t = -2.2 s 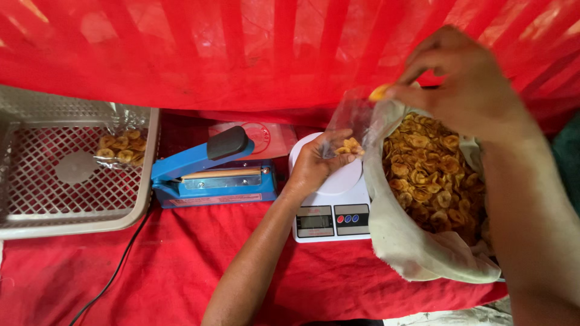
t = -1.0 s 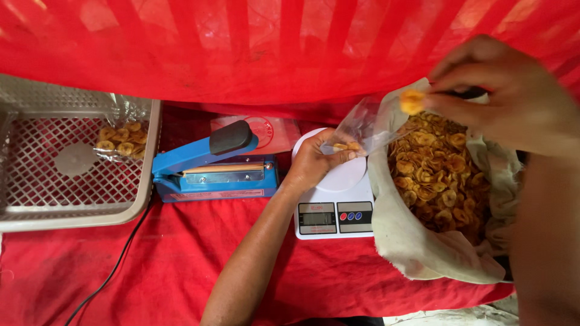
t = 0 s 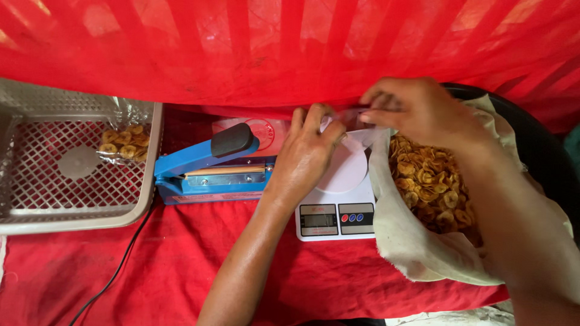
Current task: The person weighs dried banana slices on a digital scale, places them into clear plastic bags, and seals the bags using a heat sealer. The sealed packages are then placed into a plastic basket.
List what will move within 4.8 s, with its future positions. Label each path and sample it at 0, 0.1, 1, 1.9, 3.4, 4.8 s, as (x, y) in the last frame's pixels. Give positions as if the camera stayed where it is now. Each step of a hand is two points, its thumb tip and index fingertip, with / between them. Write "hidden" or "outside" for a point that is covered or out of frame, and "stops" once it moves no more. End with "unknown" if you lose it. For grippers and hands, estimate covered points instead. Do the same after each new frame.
clear plastic bag of banana slices: (348, 125) (354, 130) (355, 141) (345, 132) (342, 146) (347, 132)
left hand: (335, 142)/(341, 132) (333, 145)/(336, 134) (341, 141)/(346, 124) (329, 140)/(337, 119) (328, 138)/(331, 123) (330, 134)/(333, 123)
right hand: (367, 117)/(365, 104) (391, 116)/(393, 110) (432, 113)/(430, 104) (357, 155)/(361, 137) (349, 145)/(353, 136) (390, 131)/(392, 111)

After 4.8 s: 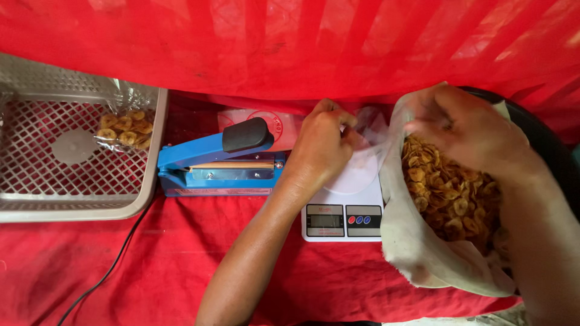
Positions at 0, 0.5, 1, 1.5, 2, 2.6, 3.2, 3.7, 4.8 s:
clear plastic bag of banana slices: (366, 133) (370, 136) (368, 134) (364, 130) (371, 130) (369, 134) (366, 129) (374, 124) (373, 142)
left hand: (348, 134)/(352, 122) (354, 134)/(359, 118) (352, 135)/(357, 117) (352, 135)/(357, 120) (363, 138)/(365, 120) (356, 135)/(355, 114) (353, 134)/(359, 114) (340, 113)/(346, 60) (372, 143)/(373, 136)
right hand: (412, 135)/(414, 113) (433, 157)/(435, 152) (456, 120)/(448, 116) (377, 138)/(375, 131) (421, 144)/(423, 134) (430, 126)/(439, 123) (407, 148)/(382, 141) (394, 111)/(392, 106) (389, 152)/(382, 144)

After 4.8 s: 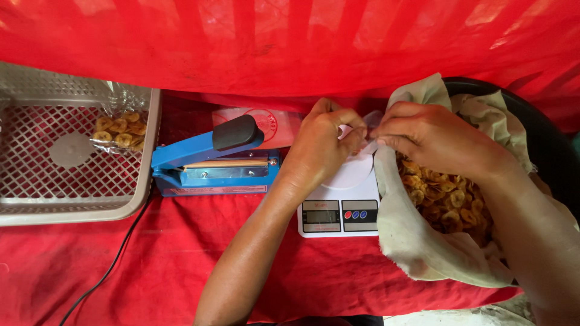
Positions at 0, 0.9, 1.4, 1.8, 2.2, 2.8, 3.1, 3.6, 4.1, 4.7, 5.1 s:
clear plastic bag of banana slices: (362, 135) (361, 144) (354, 144) (355, 144) (354, 145) (353, 147) (353, 148) (355, 147) (356, 149) stops
left hand: (362, 136)/(363, 129) (351, 142)/(350, 118) (348, 135)/(348, 113) (344, 143)/(347, 117) (340, 140)/(348, 117) (348, 141)/(348, 118) (350, 143)/(346, 117) (354, 145)/(352, 129) (349, 147)/(346, 138) (342, 149)/(344, 139) (347, 146)/(350, 121)
right hand: (379, 145)/(372, 137) (442, 148)/(447, 146) (363, 158)/(366, 146) (414, 147)/(421, 140) (419, 160)/(419, 153) (374, 179)/(378, 164) (392, 159)/(359, 145) (388, 175)/(365, 163) (410, 167)/(407, 153) (420, 165)/(424, 155) (420, 159)/(420, 149)

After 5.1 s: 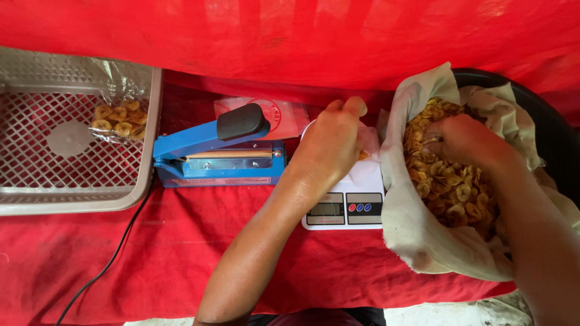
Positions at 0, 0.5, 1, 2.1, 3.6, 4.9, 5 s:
right hand: (426, 152)/(426, 142) (429, 166)/(437, 154) (452, 143)/(449, 141) (431, 136)/(429, 134) (440, 153)/(435, 147) (425, 143)/(419, 134) (429, 140)/(428, 136)

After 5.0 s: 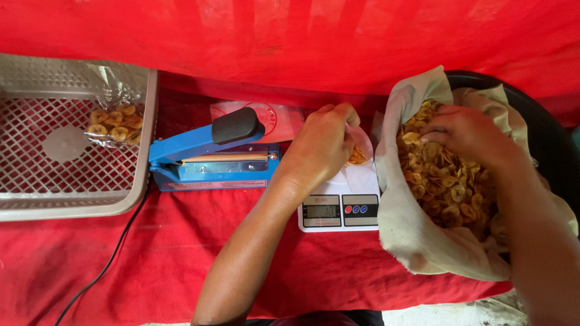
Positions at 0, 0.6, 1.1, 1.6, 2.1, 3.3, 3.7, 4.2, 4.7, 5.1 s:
clear plastic bag of banana slices: (358, 149) (357, 149) (359, 147) (360, 147) (359, 149) (357, 151) (356, 148) (358, 154) (356, 158) (355, 161)
dried banana slice: hidden hidden hidden hidden hidden (414, 141) (333, 193) hidden hidden hidden
left hand: (346, 137)/(352, 123) (349, 134)/(351, 120) (358, 137)/(353, 121) (351, 144)/(350, 123) (351, 159)/(359, 144) (350, 153)/(351, 139) (338, 154)/(356, 141) (335, 155)/(342, 151) (357, 142)/(353, 122) (357, 143)/(351, 123)
right hand: (425, 141)/(423, 137) (426, 139)/(435, 135) (373, 149)/(383, 149) (403, 134)/(404, 122) (422, 146)/(427, 135) (425, 137)/(428, 136) (352, 204)/(342, 202) (375, 190)/(355, 178) (409, 138)/(434, 121) (426, 128)/(434, 121)

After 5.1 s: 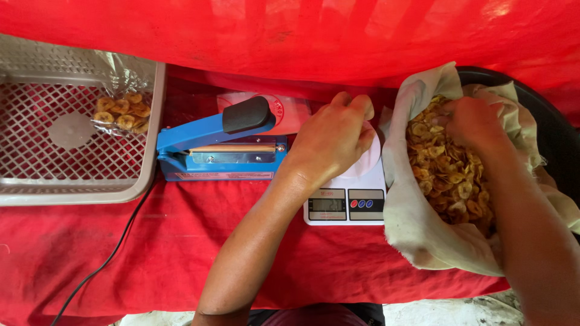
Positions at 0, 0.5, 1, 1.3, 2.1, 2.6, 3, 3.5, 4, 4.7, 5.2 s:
clear plastic bag of banana slices: (367, 154) (367, 151) (362, 150) (362, 156) (360, 155) (359, 159) (377, 142) (401, 117) (402, 114) (379, 110) (393, 88)
left hand: (369, 135)/(364, 116) (367, 133)/(362, 115) (365, 122)/(358, 109) (365, 120)/(360, 108) (366, 121)/(360, 110) (366, 118)/(363, 107) (410, 121)/(396, 62) (387, 154)/(398, 99) (393, 117)/(404, 100) (387, 138)/(391, 85) (385, 115)/(390, 101)
right hand: (434, 124)/(442, 117) (440, 121)/(460, 116) (363, 193)/(353, 181) (370, 182)/(360, 166) (391, 143)/(378, 134) (385, 173)/(369, 167) (382, 140)/(378, 132) (455, 86)/(448, 75) (446, 97)/(442, 84) (404, 100)/(402, 84) (405, 96)/(400, 86)

